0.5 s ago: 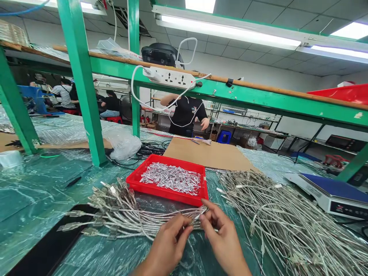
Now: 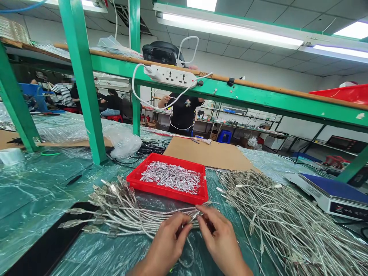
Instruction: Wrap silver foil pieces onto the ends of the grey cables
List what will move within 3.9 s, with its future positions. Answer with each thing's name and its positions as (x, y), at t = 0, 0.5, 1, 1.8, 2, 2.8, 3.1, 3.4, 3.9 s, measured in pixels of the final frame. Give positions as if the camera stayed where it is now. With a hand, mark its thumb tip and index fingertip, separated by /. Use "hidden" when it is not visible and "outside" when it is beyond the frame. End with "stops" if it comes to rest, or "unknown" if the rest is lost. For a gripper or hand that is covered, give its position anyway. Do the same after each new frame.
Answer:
grey cable: (192, 253) (192, 253) (189, 251) (188, 242) (183, 239) (182, 241) (187, 247) (186, 254) (184, 246)
left hand: (191, 223)/(193, 230) (191, 223)/(193, 230) (191, 221)/(191, 227) (190, 212)/(190, 219) (186, 209)/(187, 215) (184, 216)/(186, 220) (190, 229)/(189, 234) (192, 231)/(192, 239) (183, 213)/(183, 218)
right hand: (199, 218)/(194, 207) (200, 217)/(199, 204) (200, 217)/(195, 215) (203, 209)/(201, 214) (208, 205)/(208, 208) (186, 211)/(188, 202) (187, 220)/(190, 226) (190, 222)/(193, 229) (193, 226)/(196, 219)

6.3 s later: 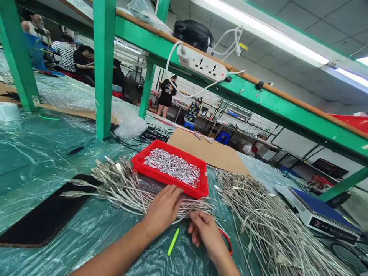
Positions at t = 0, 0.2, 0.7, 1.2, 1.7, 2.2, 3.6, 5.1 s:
grey cable: hidden (184, 213) (180, 215) (179, 182) (175, 182) (168, 185) (167, 188) (165, 190)
neon green pick tool: (173, 242) (173, 242) (173, 242) (173, 242) (173, 242) (173, 242) (229, 217) (247, 224)
left hand: (181, 197)/(184, 196) (185, 213)/(183, 216) (194, 228)/(196, 221) (167, 184)/(177, 176) (167, 181)/(162, 174) (200, 212)/(202, 213) (193, 211)/(197, 207) (194, 219)/(196, 214)
right hand: (192, 210)/(189, 221) (190, 211)/(188, 225) (218, 201)/(213, 206) (229, 200)/(226, 202) (224, 200)/(220, 196) (186, 224)/(187, 238) (220, 202)/(206, 203) (239, 201)/(220, 202)

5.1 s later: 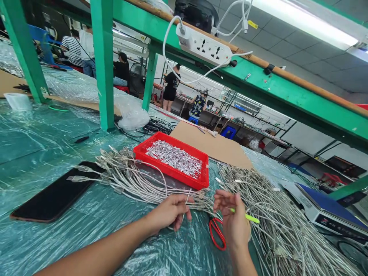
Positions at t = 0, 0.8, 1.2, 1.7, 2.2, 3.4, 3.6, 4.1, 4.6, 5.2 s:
neon green pick tool: (245, 215) (217, 218) (217, 219) (218, 218) (221, 221) (224, 217) (224, 218) (215, 227) stops
left hand: (191, 207)/(194, 203) (194, 198)/(199, 201) (195, 199)/(199, 202) (194, 200)/(198, 206) (194, 200)/(195, 212) (195, 200)/(196, 216) (193, 198)/(194, 211) (192, 198)/(189, 215) (193, 200)/(190, 217) (192, 200)/(188, 218)
right hand: (237, 192)/(218, 192) (201, 203)/(195, 200) (201, 203)/(194, 201) (202, 202)/(196, 201) (202, 205)/(196, 205) (208, 201)/(201, 200) (207, 202)/(200, 203) (199, 210)/(193, 210) stops

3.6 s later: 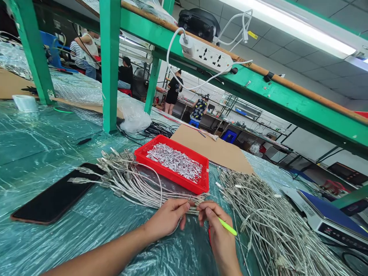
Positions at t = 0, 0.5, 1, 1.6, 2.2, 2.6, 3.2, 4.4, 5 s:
neon green pick tool: (224, 225) (215, 234) (213, 234) (212, 235) (219, 227) (213, 232) stops
left hand: (193, 203)/(193, 216) (192, 203)/(189, 220) (193, 205)/(189, 223) (192, 205)/(188, 224) (195, 204)/(191, 216) (194, 201)/(190, 208) (194, 201)/(190, 210) (195, 203)/(190, 212) (195, 204)/(188, 212)
right hand: (207, 208)/(200, 209) (199, 216)/(193, 216) (198, 215)/(192, 215) (199, 216)/(193, 216) (207, 209)/(202, 205) (199, 213)/(193, 210) (199, 213)/(193, 211) (199, 214)/(192, 217) (196, 217)/(189, 222)

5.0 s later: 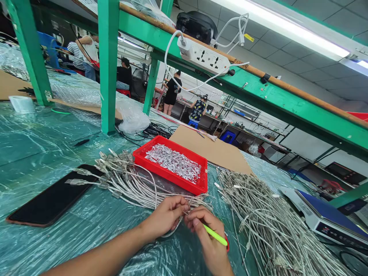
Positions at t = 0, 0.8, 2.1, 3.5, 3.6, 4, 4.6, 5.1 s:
neon green pick tool: (213, 234) (216, 232) (217, 236) (218, 230) (217, 230) (216, 230) (220, 229) (219, 228)
right hand: (195, 217)/(187, 223) (201, 212)/(194, 212) (202, 213)/(196, 211) (200, 211)/(193, 214) (200, 211)/(193, 214) (198, 214)/(190, 217) (202, 213)/(193, 215) (201, 213)/(193, 213)

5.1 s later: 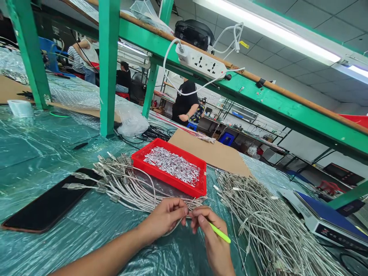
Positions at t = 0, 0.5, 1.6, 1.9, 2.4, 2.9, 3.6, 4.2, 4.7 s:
neon green pick tool: (218, 232) (218, 229) (215, 237) (214, 236) (215, 236) (213, 234) (215, 241) (223, 235) (220, 236)
left hand: (193, 207)/(187, 217) (192, 207)/(186, 216) (192, 203)/(188, 213) (192, 205)/(189, 214) (192, 205)/(188, 215) (193, 206)/(190, 215) (191, 203)/(189, 214) (191, 207)/(188, 207) (192, 205)/(192, 207)
right hand: (199, 216)/(192, 217) (201, 212)/(194, 213) (199, 217)/(192, 214) (198, 216)/(191, 212) (200, 216)/(193, 213) (200, 214)/(193, 212) (199, 219)/(192, 217) (207, 212)/(200, 211) (203, 214)/(195, 215)

